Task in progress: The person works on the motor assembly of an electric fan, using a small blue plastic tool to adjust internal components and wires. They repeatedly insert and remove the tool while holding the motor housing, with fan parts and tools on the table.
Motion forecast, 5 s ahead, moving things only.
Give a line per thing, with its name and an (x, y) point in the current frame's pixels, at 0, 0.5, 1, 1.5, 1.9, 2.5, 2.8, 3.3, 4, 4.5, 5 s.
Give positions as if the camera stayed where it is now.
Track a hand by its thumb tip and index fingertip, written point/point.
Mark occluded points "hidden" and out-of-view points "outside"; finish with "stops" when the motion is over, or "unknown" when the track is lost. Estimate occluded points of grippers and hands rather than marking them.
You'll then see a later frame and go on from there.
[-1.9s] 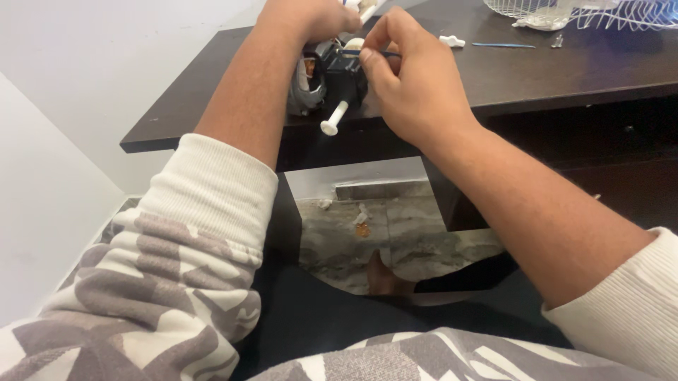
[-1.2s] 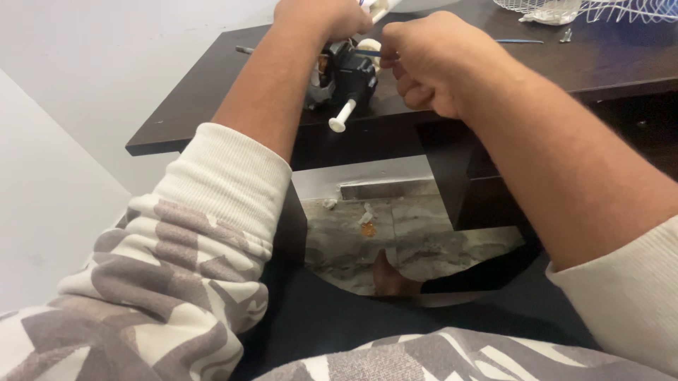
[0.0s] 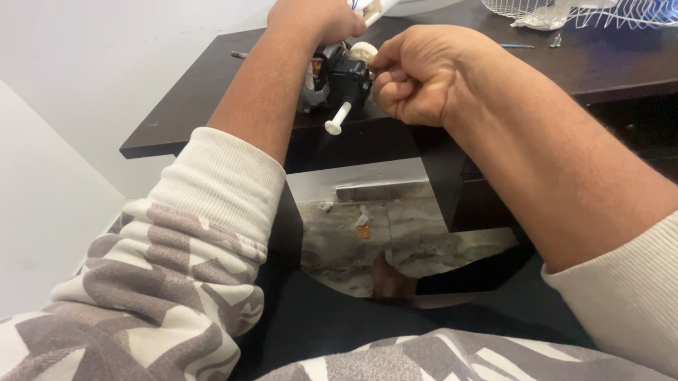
small blue plastic tool: (367, 61) (376, 50) (367, 42) (367, 47) (365, 46) (365, 46) (365, 48) (375, 46) (372, 55) (366, 56) (373, 57)
left hand: (358, 29)/(342, 28) (356, 35)/(340, 23) (352, 32)/(336, 20) (353, 29)/(335, 15) (352, 29)/(333, 14) (353, 31)/(335, 20) (354, 33)/(334, 19) (353, 35)/(337, 13) (354, 35)/(335, 16) stops
right hand: (371, 56)/(383, 56) (362, 44)/(377, 47) (383, 11)/(380, 41) (373, 27)/(382, 62) (369, 29)/(379, 58) (366, 33)/(378, 61) (369, 37)/(380, 56) (385, 50)/(387, 45) (388, 39)/(386, 56) (369, 51)/(382, 60) (375, 34)/(386, 68)

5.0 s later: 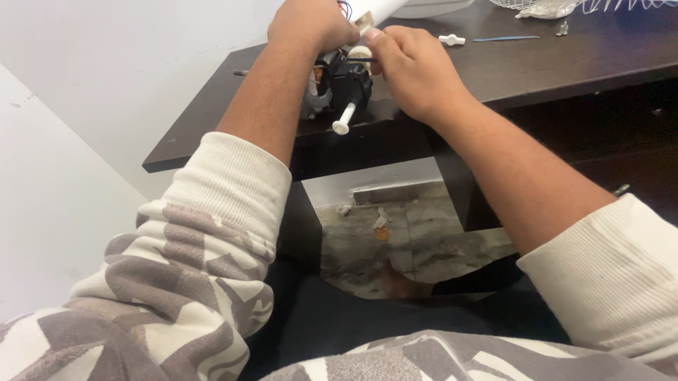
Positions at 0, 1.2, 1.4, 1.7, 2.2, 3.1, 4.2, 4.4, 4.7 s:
fan motor assembly: (339, 84) (337, 82) (337, 83) (337, 85) (326, 79) (325, 72) (331, 72) stops
left hand: (352, 40)/(332, 24) (350, 39)/(333, 24) (351, 39)/(333, 24) (353, 36)/(334, 21) outside/(327, 9) (363, 76)/(324, 43) (360, 84)/(331, 48) stops
right hand: (369, 38)/(382, 70) (373, 57)/(374, 54) (376, 59)/(378, 53) (373, 61)/(377, 61) (367, 46)/(377, 55) (377, 50)/(375, 56) (383, 53)/(375, 61) (370, 54)/(370, 58) (379, 35)/(377, 62)

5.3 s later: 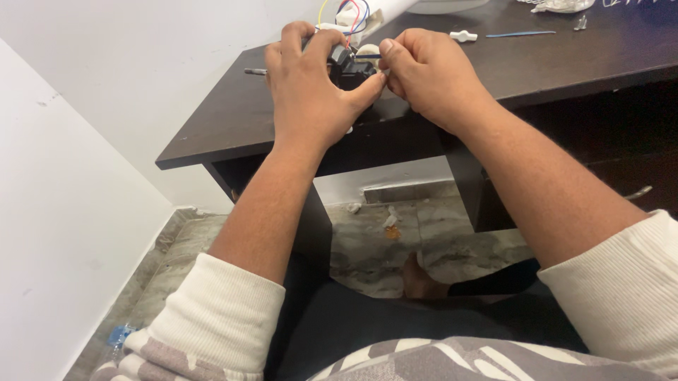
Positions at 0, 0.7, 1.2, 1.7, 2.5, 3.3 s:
left hand: (374, 82)/(342, 46) (377, 83)/(343, 45) (376, 83)/(344, 46) (378, 86)/(345, 46) (375, 85)/(344, 44) (385, 91)/(350, 45)
right hand: (386, 43)/(386, 70) (391, 38)/(397, 68) (388, 41)/(394, 75) (381, 56)/(389, 70) stops

